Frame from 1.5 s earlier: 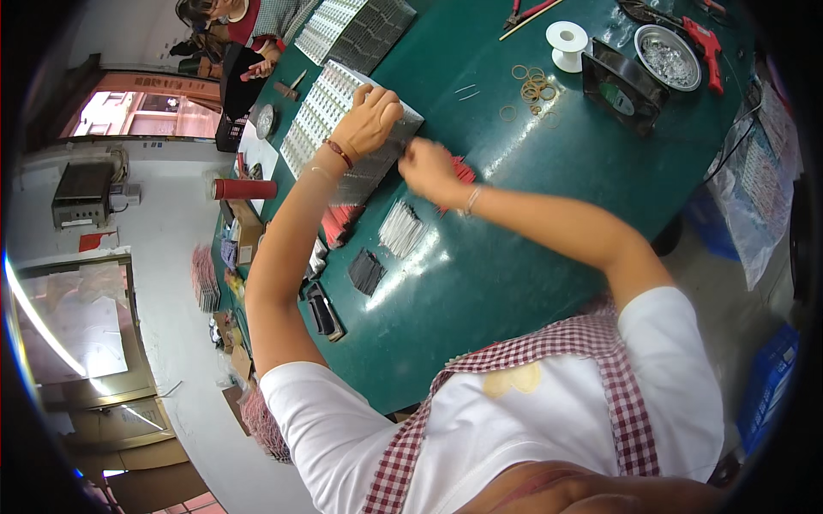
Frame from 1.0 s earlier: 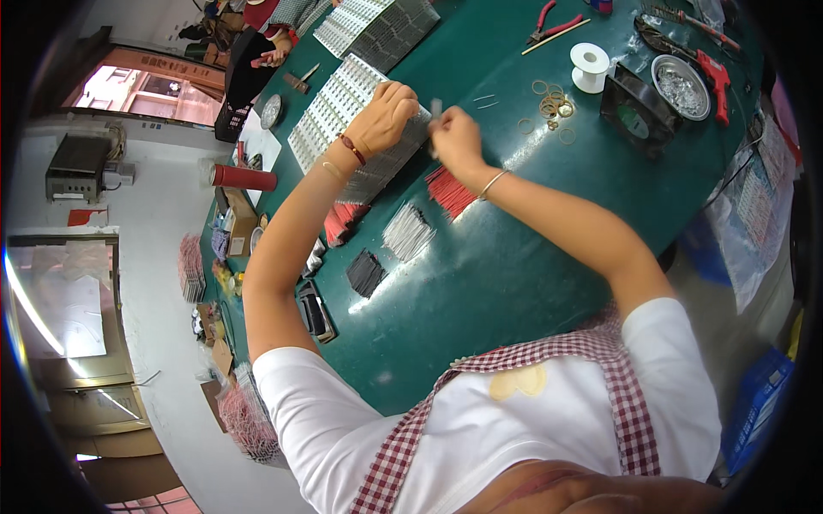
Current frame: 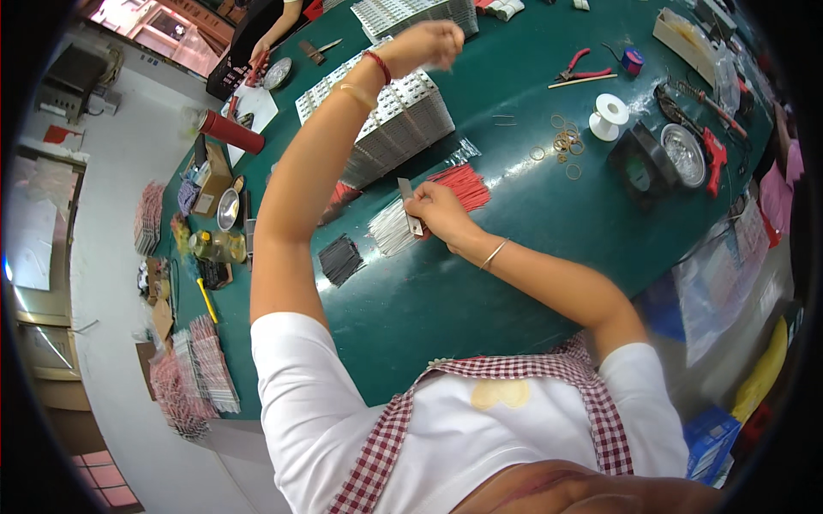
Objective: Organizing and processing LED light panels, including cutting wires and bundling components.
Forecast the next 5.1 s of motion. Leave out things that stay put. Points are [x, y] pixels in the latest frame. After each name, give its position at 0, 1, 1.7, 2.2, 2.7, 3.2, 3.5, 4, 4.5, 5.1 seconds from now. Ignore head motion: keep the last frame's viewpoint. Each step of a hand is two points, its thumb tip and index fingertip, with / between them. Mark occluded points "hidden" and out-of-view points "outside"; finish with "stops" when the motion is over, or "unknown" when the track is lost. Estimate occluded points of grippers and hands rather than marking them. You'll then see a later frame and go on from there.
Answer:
flat metal blade: [410, 206] [409, 204] [406, 182] hidden hidden hidden [546, 92] [547, 107] stops
single white LED panel: [373, 98] [373, 98] [373, 98] [373, 98] [373, 98] [373, 98] [373, 98] [373, 98] [378, 84] [349, 86]
clear plastic wrap: hidden hidden hidden hidden hidden hidden hidden [338, 144] [311, 68] [297, 68]
left hand: [457, 40]/[456, 42] [368, 159]/[334, 171] [368, 150]/[357, 157] [371, 152]/[365, 156] [372, 159]/[372, 163] [380, 181]/[379, 184] [345, 154]/[332, 146] [329, 141]/[327, 139] [292, 56]/[296, 63] [275, 42]/[280, 48]
right hand: [406, 203]/[415, 208] [410, 197]/[418, 203] [408, 147]/[416, 149] [363, 168]/[362, 164] [374, 161]/[370, 162] [440, 66]/[441, 60] [549, 91]/[546, 78] [432, 94]/[416, 82] outside outside

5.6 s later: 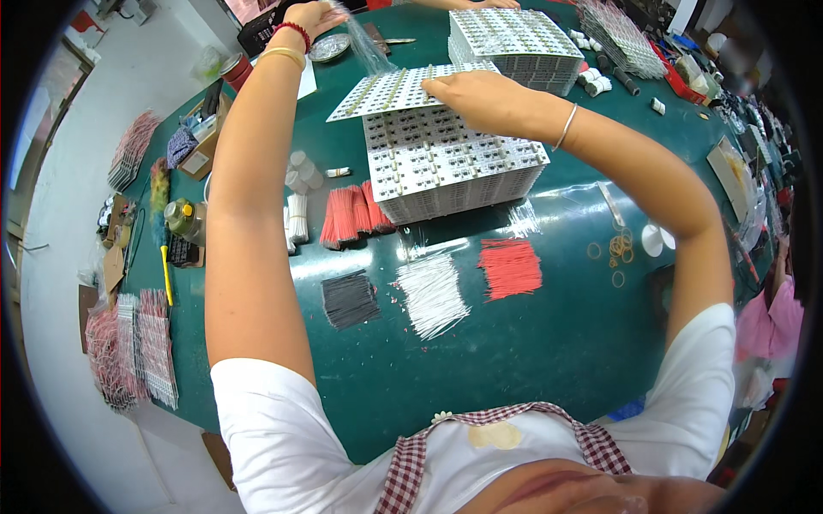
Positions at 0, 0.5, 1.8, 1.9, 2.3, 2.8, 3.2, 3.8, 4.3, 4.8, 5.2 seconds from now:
stack of white LED panels: [455, 159] [455, 159] [430, 148] [430, 146] [444, 147] [451, 174] [456, 153] [458, 168] [459, 175] stops
single white LED panel: [409, 90] [426, 22] [430, 126] [426, 127] [441, 122] hidden hidden hidden hidden hidden hidden
clear plastic wrap: [365, 46] [343, 90] [320, 110] [320, 110] [320, 110] hidden hidden hidden hidden hidden hidden
left hand: [326, 3]/[329, 9] [354, 103]/[345, 98] [355, 114]/[377, 115] [351, 112]/[376, 114] [360, 105]/[394, 112] [346, 85]/[396, 88] unknown
right hand: [463, 105]/[437, 88] [506, 17]/[489, 8] [472, 177]/[462, 129] [474, 162]/[469, 115] [518, 91]/[497, 113] [511, 75]/[477, 92] [509, 78]/[492, 91] [512, 70]/[492, 82] [513, 67]/[493, 81] [510, 71]/[490, 81] [508, 70]/[486, 82]

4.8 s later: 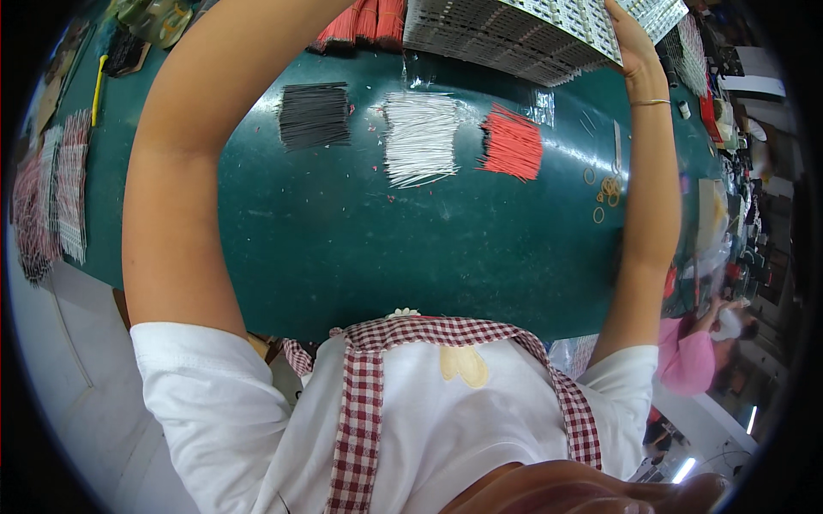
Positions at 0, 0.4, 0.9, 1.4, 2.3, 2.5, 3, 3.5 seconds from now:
stack of white LED panels: [508, 33] [508, 32] [514, 27] [519, 27] [511, 30] [509, 33] [506, 32] [510, 14]
right hand: outside outside outside/[583, 1] outside outside outside outside outside

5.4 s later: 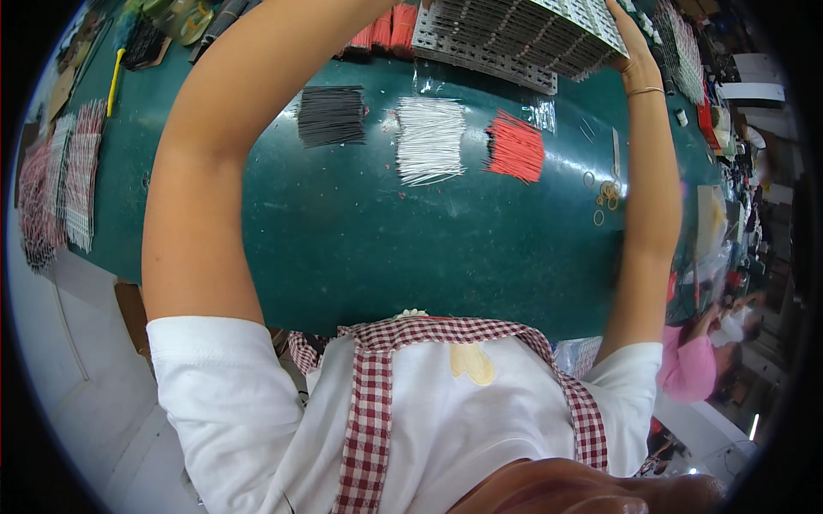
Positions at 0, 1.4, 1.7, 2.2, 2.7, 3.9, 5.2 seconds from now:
stack of white LED panels: [517, 36] [520, 21] [523, 17] [532, 5] [598, 6] [459, 291] [443, 266]
left hand: outside outside outside outside outside [305, 235]/[336, 189] [235, 299]/[288, 185]
right hand: [623, 7]/[607, 7] [634, 44]/[608, 28] [629, 41]/[598, 23] [654, 55]/[619, 29] [682, 100]/[642, 66] [625, 240]/[573, 203] [610, 238]/[554, 194]

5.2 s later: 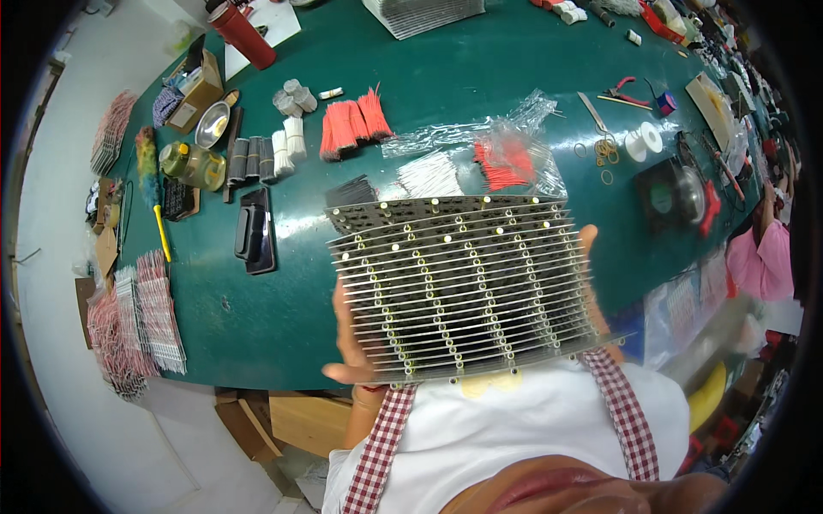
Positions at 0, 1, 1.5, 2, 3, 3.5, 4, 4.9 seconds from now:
stack of white LED panels: [465, 290] [472, 316] [466, 315] [463, 313] [459, 313] [443, 295] [463, 275] [441, 310]
clear plastic wrap: [495, 132] [573, 121] [539, 87] [528, 81] [515, 73] [584, 101] [585, 224] hidden
left hand: [323, 370]/[336, 281] [301, 248]/[399, 254] [301, 249]/[392, 257] [305, 246]/[395, 254] [300, 247]/[378, 252] [390, 179]/[413, 197] [515, 166]/[525, 205] [393, 188]/[450, 227]
right hand: [598, 197]/[531, 191] [651, 129]/[650, 112] outside unknown

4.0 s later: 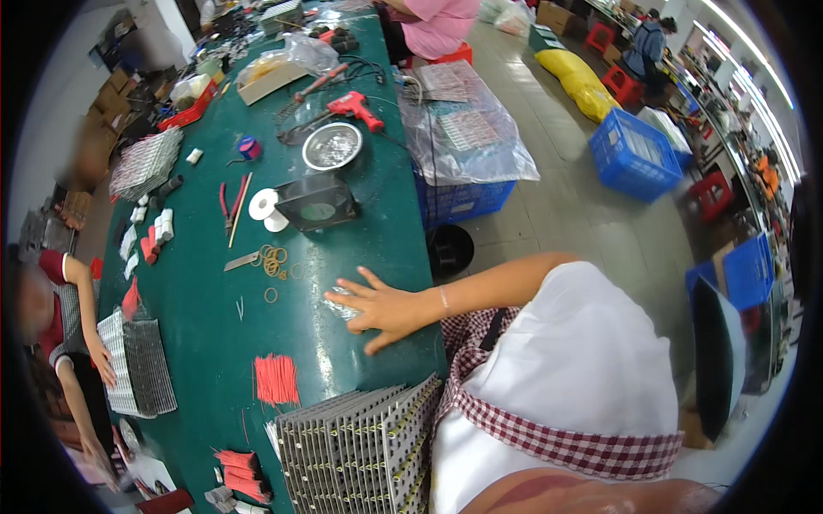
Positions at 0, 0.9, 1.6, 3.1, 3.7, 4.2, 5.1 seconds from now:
stack of white LED panels: [358, 452] [389, 469] [377, 485] [375, 484] stops
clear plastic wrap: [342, 302] hidden [346, 322] stops
single red wire: [244, 425] [244, 425] [244, 425] [250, 380] [245, 398] hidden hidden
left hand: [269, 389]/[308, 379] [282, 479]/[320, 445] outside/[334, 494] outside/[334, 501] outside/[334, 500] outside/[331, 499] outside/[329, 494]
right hand: [373, 347]/[365, 326] [347, 322]/[328, 295] [235, 383]/[233, 383] [253, 344]/[251, 344] [271, 366]/[266, 365] [265, 350]/[249, 351] [270, 394]/[254, 367]

